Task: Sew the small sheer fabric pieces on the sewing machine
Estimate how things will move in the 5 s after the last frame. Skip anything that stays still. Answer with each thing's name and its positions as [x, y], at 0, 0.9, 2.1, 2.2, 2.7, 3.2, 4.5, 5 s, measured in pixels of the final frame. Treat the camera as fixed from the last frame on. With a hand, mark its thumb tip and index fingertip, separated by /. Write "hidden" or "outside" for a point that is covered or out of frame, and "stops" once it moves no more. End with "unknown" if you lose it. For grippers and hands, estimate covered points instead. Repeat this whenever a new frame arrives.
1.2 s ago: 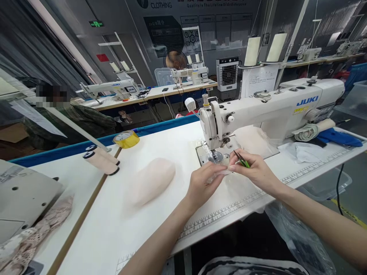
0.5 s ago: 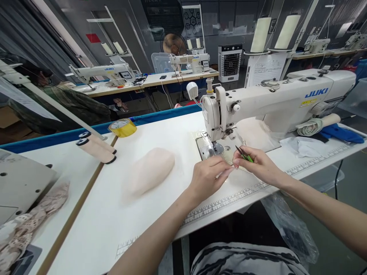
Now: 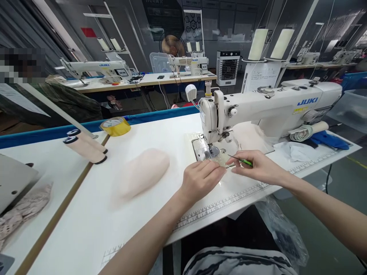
green thread snips: [242, 160] [239, 167] [245, 165] [247, 164] [251, 157] [248, 159] [241, 167] [257, 151]
small sheer pale pink fabric piece: [226, 172] [224, 177] [230, 177] [231, 177] [232, 175] [230, 178] [226, 172] [225, 181]
left hand: [224, 170]/[224, 172] [229, 174]/[230, 177] [225, 173]/[230, 176] [224, 174]/[230, 176] [228, 174]/[229, 174] [230, 176]/[228, 180] [228, 168]/[225, 165] [228, 170]/[225, 165]
right hand: [232, 168]/[230, 168] [230, 171]/[232, 174] [235, 174]/[233, 177] [236, 173]/[236, 175] [239, 165]/[239, 168] [237, 162]/[243, 166] [230, 168]/[230, 170] [248, 151]/[247, 153]

